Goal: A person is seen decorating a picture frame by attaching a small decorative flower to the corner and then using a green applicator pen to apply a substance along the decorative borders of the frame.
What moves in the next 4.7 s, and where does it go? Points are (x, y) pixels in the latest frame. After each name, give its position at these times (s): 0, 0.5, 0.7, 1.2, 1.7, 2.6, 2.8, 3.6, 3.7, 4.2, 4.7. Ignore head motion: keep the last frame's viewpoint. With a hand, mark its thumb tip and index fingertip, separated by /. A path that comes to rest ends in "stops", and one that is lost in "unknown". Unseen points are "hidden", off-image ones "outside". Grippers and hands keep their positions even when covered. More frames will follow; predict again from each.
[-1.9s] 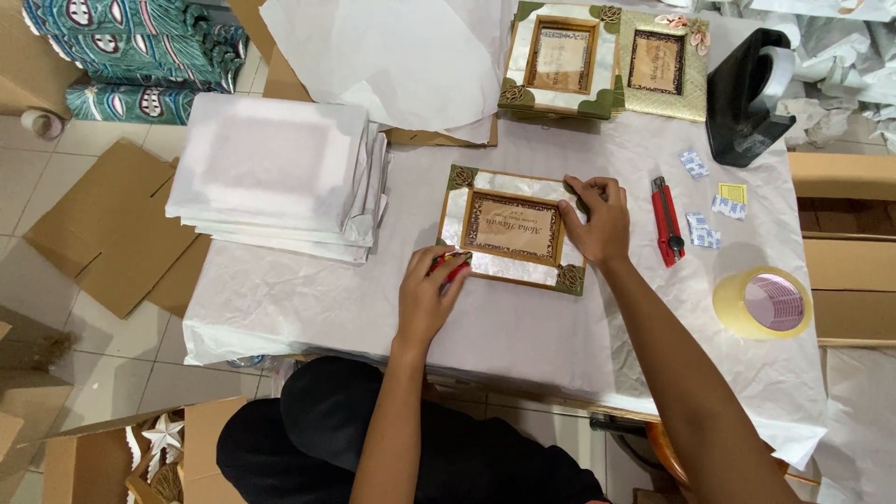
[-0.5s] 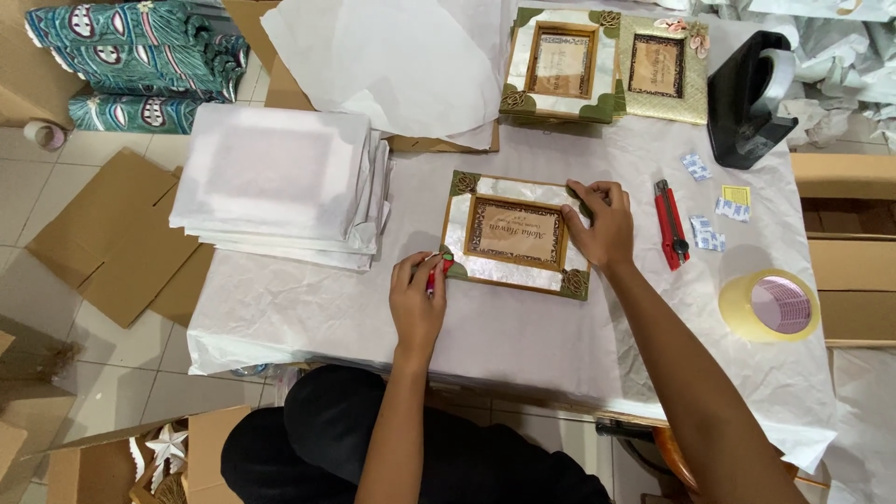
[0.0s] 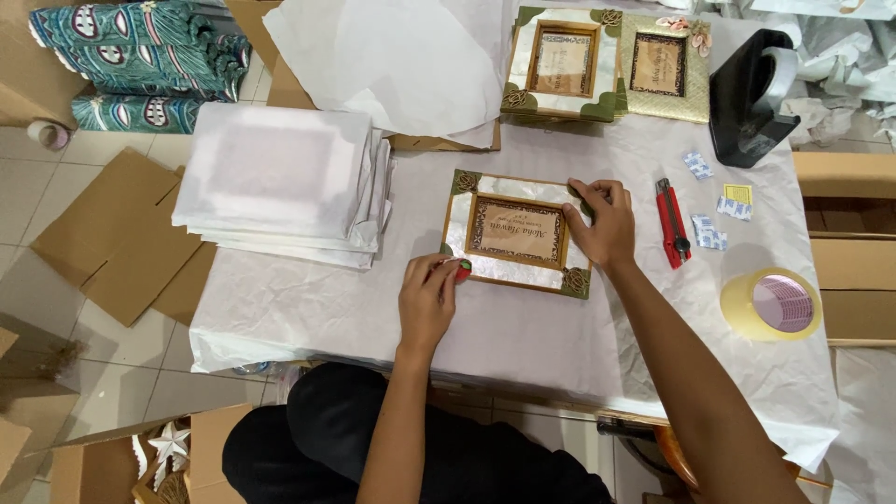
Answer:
small red and green ornament: (459, 270) (436, 266) (462, 273) (451, 262) (456, 264) (450, 271) (452, 273) (439, 264) (450, 266) (458, 268) (445, 264)
left hand: (453, 270)/(458, 266) (431, 264)/(433, 258) (459, 274)/(465, 267) (447, 268)/(452, 258) (446, 271)/(455, 254) (443, 272)/(453, 259) (462, 277)/(468, 263) (433, 265)/(439, 254) (440, 270)/(450, 257) (458, 271)/(460, 259) (437, 268)/(441, 256)

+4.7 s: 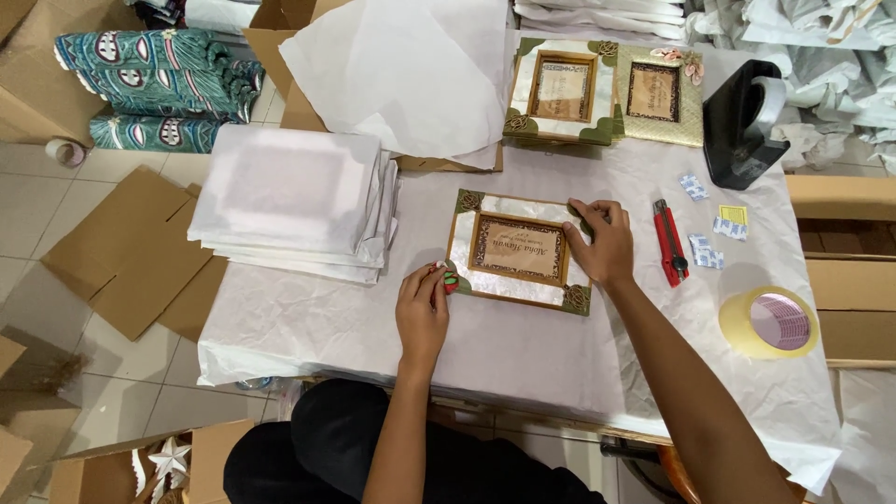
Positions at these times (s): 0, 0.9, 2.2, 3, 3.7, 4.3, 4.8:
small red and green ornament: (448, 279) (457, 278) (444, 282) (442, 271) (472, 271) (446, 268) (457, 271)
left hand: (440, 282)/(444, 271) (447, 281)/(455, 267) (444, 280)/(448, 268) (458, 279)/(459, 269) (465, 283)/(474, 273) (439, 282)/(444, 274) (451, 284)/(460, 274)

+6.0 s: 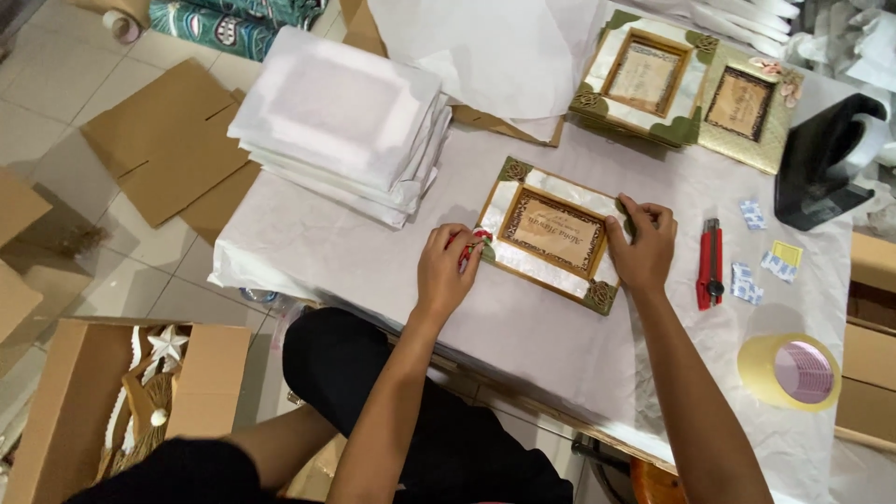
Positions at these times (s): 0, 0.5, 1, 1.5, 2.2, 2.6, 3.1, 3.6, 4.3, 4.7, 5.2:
small red and green ornament: (475, 242) (474, 244) (473, 245) (470, 243) (480, 239) (474, 235) (476, 238) (489, 237) (487, 236) (493, 236) (484, 232)
left hand: (479, 247)/(477, 244) (477, 246)/(474, 246) (473, 246)/(474, 244) (473, 243)/(477, 234) (492, 246)/(498, 238) (478, 242)/(488, 232) (475, 252)/(488, 242) (478, 239)/(490, 231) (474, 243)/(487, 236) (483, 243)/(496, 236) (482, 241)/(484, 235)

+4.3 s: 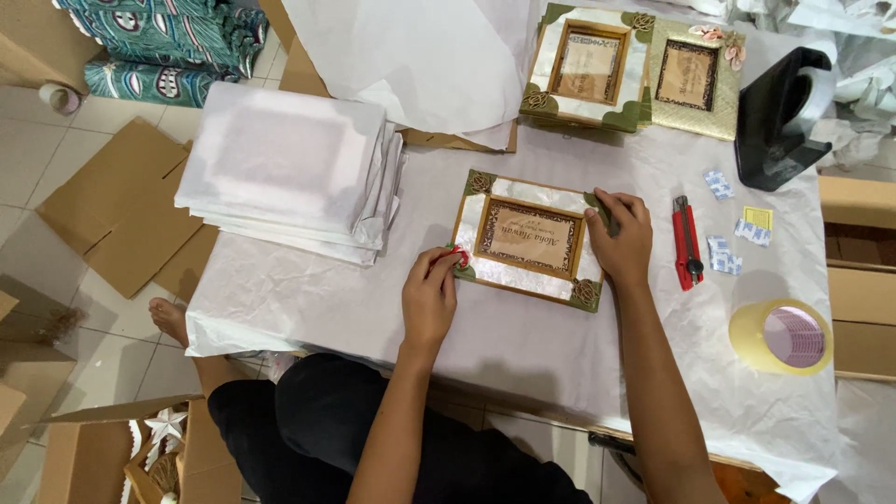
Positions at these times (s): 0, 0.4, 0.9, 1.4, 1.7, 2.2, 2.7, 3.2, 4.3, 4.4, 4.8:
small red and green ornament: (459, 258) (465, 257) (455, 254) (468, 255) (456, 254) (471, 248) (455, 251) (469, 247) (464, 244) (460, 243) (476, 245)
left hand: (448, 267)/(459, 257) (456, 266)/(468, 257) (455, 264)/(456, 257) (483, 269)/(471, 263) (461, 263)/(459, 261) (477, 264)/(477, 254) (459, 258)/(458, 250) (473, 261)/(475, 250) (463, 256)/(466, 249) (459, 255)/(463, 249) (477, 260)/(485, 255)

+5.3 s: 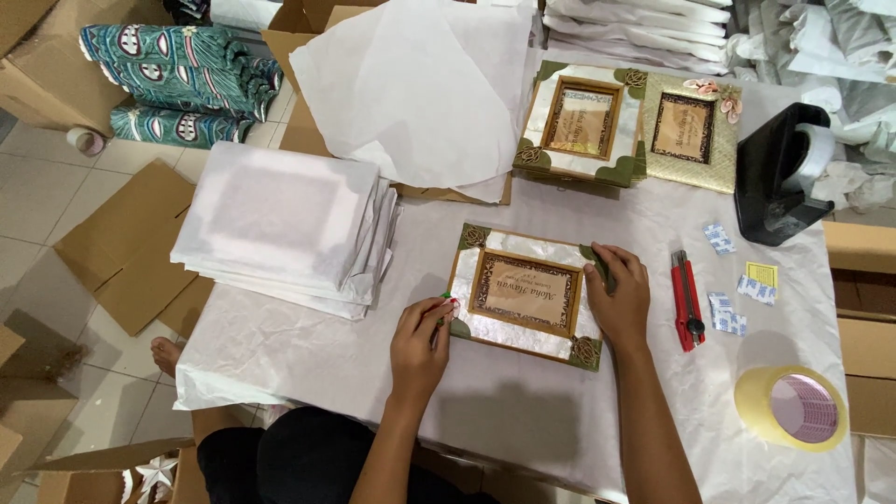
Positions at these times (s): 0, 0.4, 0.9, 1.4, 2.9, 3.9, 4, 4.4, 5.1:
small red and green ornament: (449, 302) (467, 304) (449, 296) (448, 298) (464, 311) (455, 306) (452, 304) (446, 304) (463, 304)
left hand: (446, 314)/(451, 308) (471, 319)/(474, 314) (451, 310)/(455, 306) (450, 311)/(452, 303) (471, 325)/(474, 321) (459, 318)/(461, 313) (455, 317)/(457, 314) (451, 316)/(453, 312) (469, 319)/(473, 315)

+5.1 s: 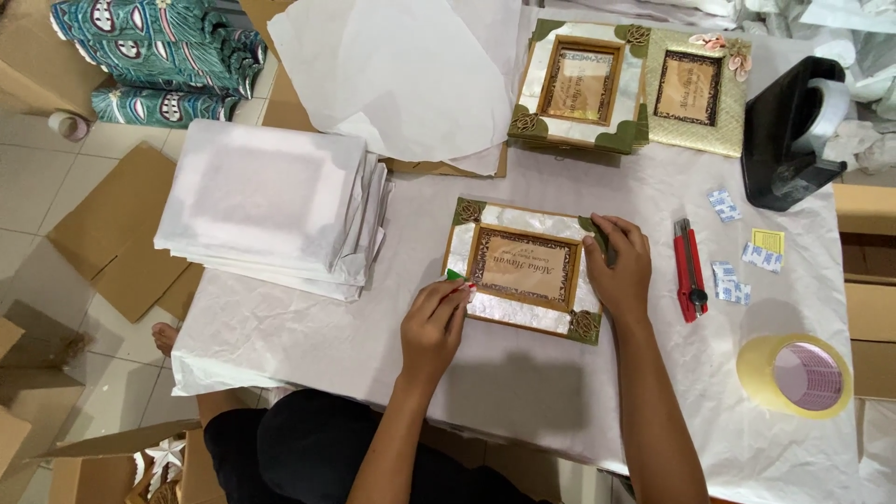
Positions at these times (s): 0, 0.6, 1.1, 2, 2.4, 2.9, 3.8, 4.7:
left hand: (466, 294)/(470, 291) (452, 287)/(454, 283) (462, 294)/(466, 291) (458, 295)/(459, 290) (449, 292)/(450, 288) (452, 289)/(453, 284) (451, 292)/(453, 288) (462, 298)/(466, 294)

